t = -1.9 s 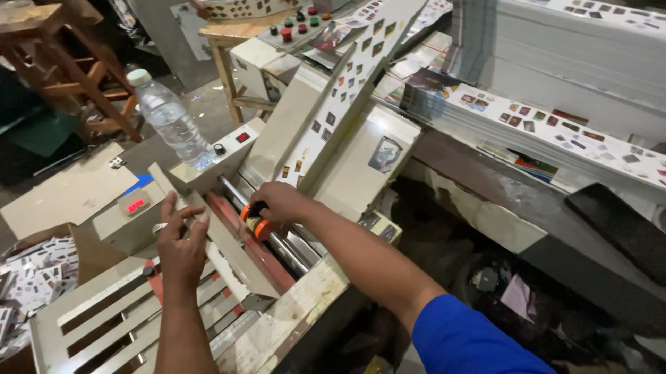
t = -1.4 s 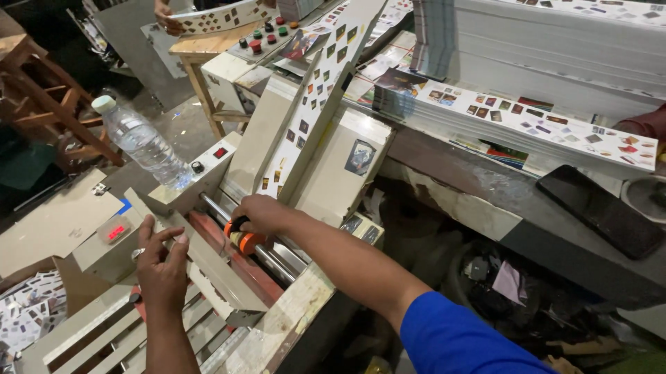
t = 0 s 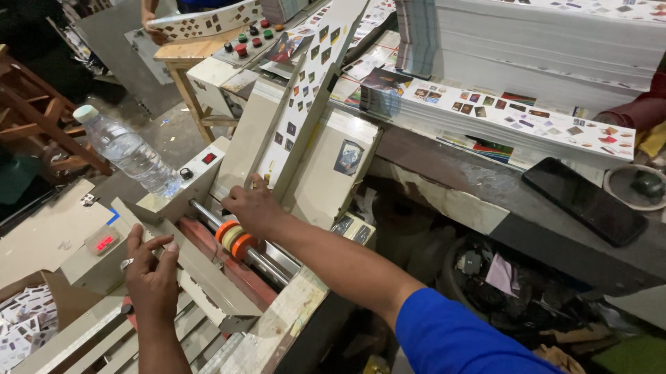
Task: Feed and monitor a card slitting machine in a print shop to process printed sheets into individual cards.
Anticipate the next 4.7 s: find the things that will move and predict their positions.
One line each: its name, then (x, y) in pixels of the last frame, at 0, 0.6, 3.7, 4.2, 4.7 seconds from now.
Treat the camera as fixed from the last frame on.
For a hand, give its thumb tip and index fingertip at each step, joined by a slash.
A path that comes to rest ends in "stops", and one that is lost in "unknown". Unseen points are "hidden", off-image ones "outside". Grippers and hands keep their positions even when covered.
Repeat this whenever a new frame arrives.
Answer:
left hand: (173, 250)/(172, 241) (173, 249)/(174, 240) (218, 191)/(202, 174) (221, 191)/(201, 175) (219, 193)/(211, 184)

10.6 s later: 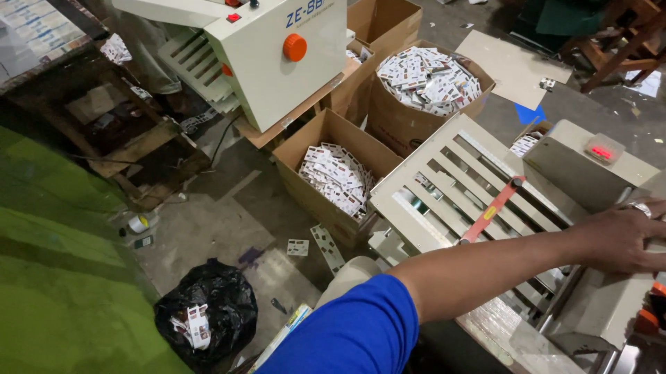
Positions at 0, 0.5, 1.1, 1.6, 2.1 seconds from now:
small black cloth: hidden hidden (654, 298) (634, 274) (626, 277)
left hand: outside outside (650, 254)/(653, 246) (628, 233)/(624, 232) (623, 231)/(619, 230)

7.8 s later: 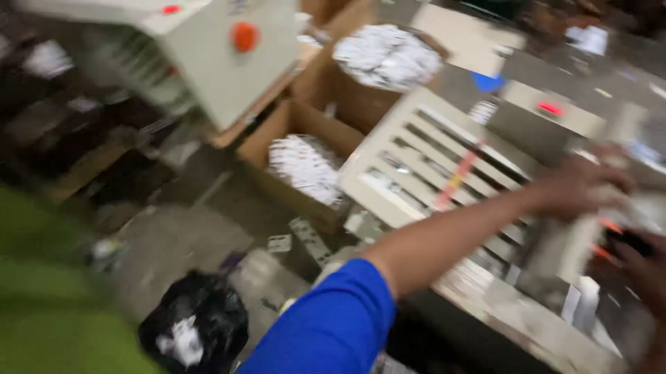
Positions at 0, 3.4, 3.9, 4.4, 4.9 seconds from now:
small black cloth: hidden (598, 226) (583, 208) (568, 204) (557, 201)
left hand: (615, 203)/(620, 194) (592, 187)/(594, 181) (567, 171)/(569, 166) (568, 169)/(577, 157) (562, 171)/(574, 161)

